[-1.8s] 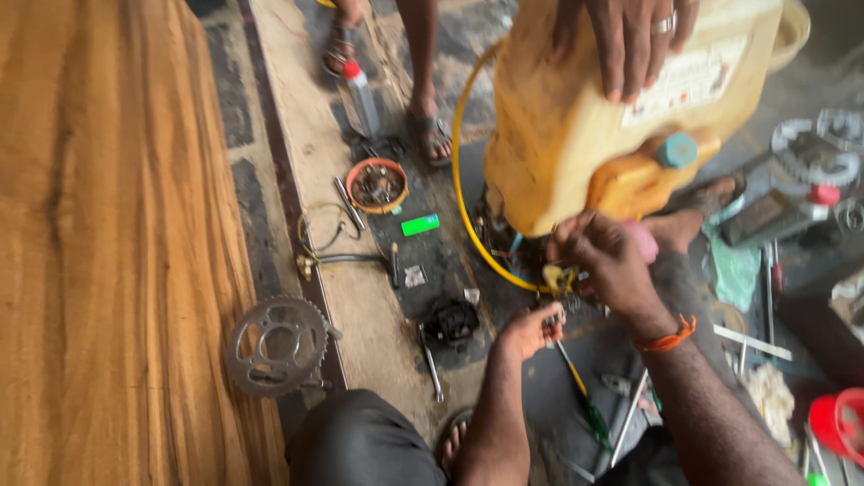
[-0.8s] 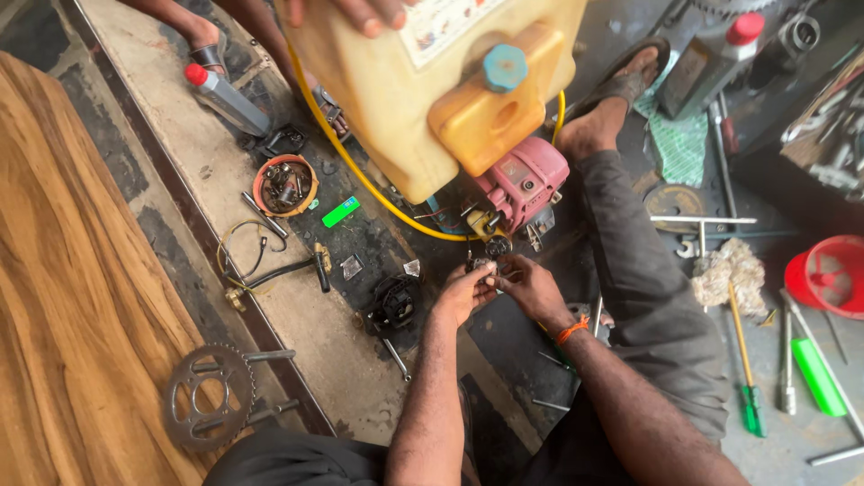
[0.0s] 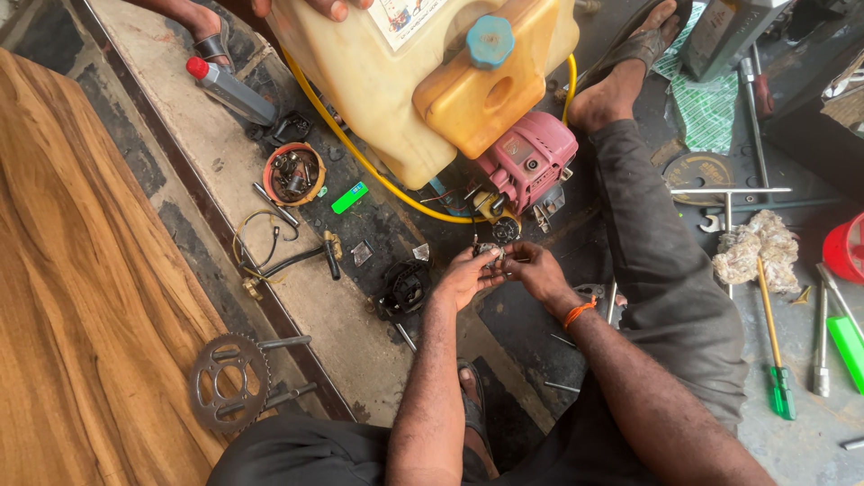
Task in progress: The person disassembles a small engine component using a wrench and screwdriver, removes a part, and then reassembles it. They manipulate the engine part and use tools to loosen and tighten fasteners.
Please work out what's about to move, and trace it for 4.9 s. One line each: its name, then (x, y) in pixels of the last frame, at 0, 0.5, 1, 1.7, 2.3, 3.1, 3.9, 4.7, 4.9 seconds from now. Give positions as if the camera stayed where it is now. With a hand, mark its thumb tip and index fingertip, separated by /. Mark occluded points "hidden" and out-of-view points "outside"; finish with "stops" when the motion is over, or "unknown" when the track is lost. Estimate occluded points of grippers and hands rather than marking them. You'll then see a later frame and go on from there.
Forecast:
small metal carburetor: (489, 254) (480, 252) (479, 261) (471, 268) stops
left hand: (493, 252)/(495, 251) (486, 253)/(487, 251) (479, 256)/(481, 255) (474, 261)/(476, 262) stops
right hand: (502, 263)/(503, 252) (525, 283)/(538, 274) (551, 308)/(554, 299) (549, 317)/(554, 302) (546, 317)/(551, 303) (545, 316)/(549, 303) (545, 311)/(547, 305) (542, 312)/(547, 301) (537, 314)/(548, 299)

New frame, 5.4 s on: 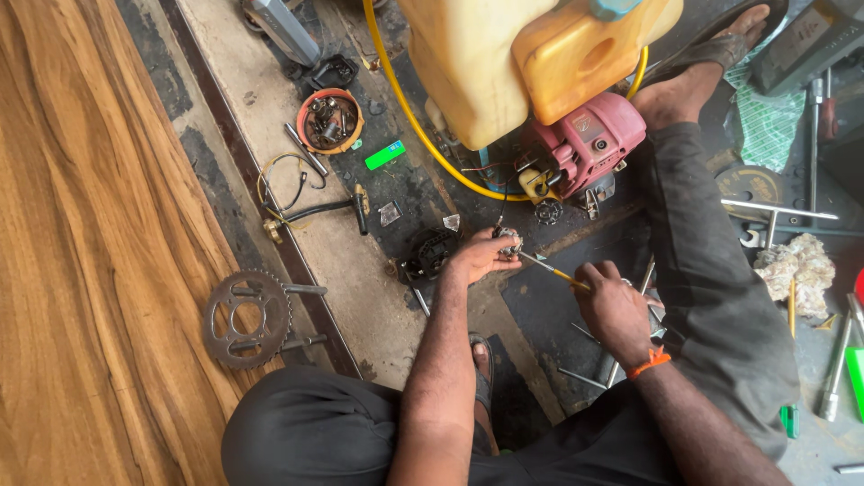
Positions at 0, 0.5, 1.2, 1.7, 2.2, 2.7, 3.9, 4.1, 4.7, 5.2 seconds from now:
screwdriver with yellow shaft and dark green handle: (578, 285) (585, 287) (583, 274) (586, 264) (595, 258) (594, 260) (583, 268) stops
right hand: (572, 290)/(579, 282) (576, 288)/(585, 281) (577, 279)/(584, 272) (579, 266)/(584, 262) (567, 256)/(570, 245) (565, 258)/(566, 247) (576, 272)/(578, 264) (577, 274)/(578, 265) (582, 267)/(584, 255) (568, 270)/(578, 255)

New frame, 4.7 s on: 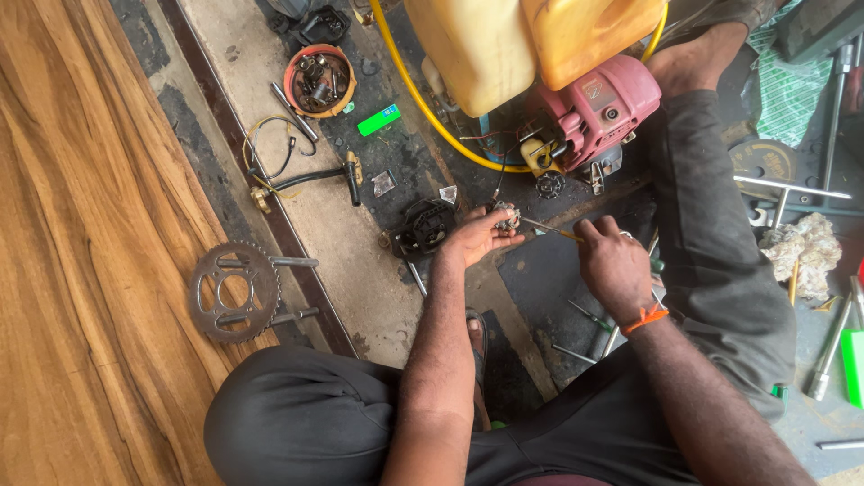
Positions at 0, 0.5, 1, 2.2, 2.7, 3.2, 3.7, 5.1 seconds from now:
screwdriver with yellow shaft and dark green handle: (583, 240) (585, 245) (580, 253) (574, 259) (580, 255) (586, 254) (592, 253) (580, 294)
left hand: (508, 214)/(511, 216) (509, 214)/(510, 217) (508, 214)/(511, 217) (510, 213)/(512, 215) (512, 214)/(509, 215) (515, 214)/(511, 217) (518, 216)/(511, 217) (527, 221)/(508, 199)
right hand: (581, 245)/(583, 233) (565, 248)/(577, 233) (563, 252)/(568, 243) (568, 260)/(570, 254) (573, 257)/(575, 253) (566, 254)/(573, 247) (564, 247)/(568, 239) (540, 214)/(526, 217)

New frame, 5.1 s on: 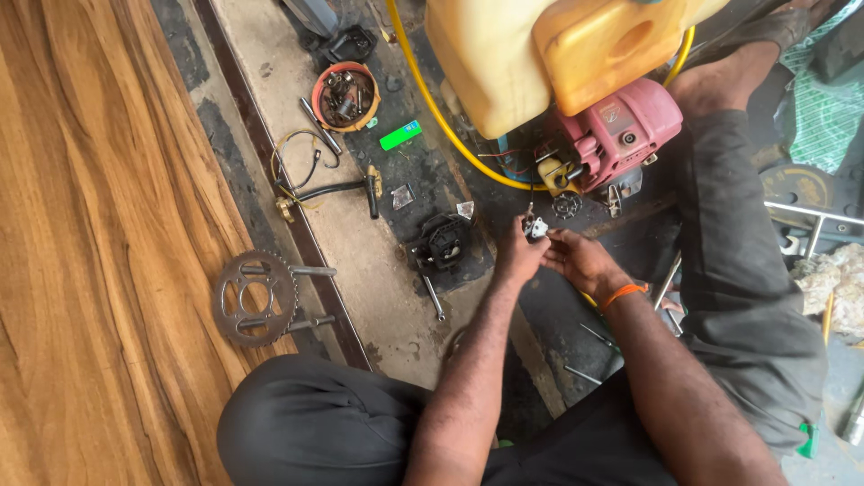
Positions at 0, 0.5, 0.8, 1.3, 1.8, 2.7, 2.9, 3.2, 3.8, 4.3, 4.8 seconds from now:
small metal carburetor: (536, 229) (547, 226) (550, 226) (551, 228) (552, 231) (559, 238) (561, 231) (552, 230) (554, 240) (546, 236) (547, 233)
left hand: (546, 239)/(528, 216) (561, 239)/(535, 212) (563, 240)/(538, 210) (499, 242)/(483, 213) (436, 278)/(423, 200) (400, 291)/(393, 231) (403, 297)/(397, 240) (410, 298)/(401, 240) (316, 204)/(152, 150) (431, 273)/(433, 244) (558, 214)/(551, 219)

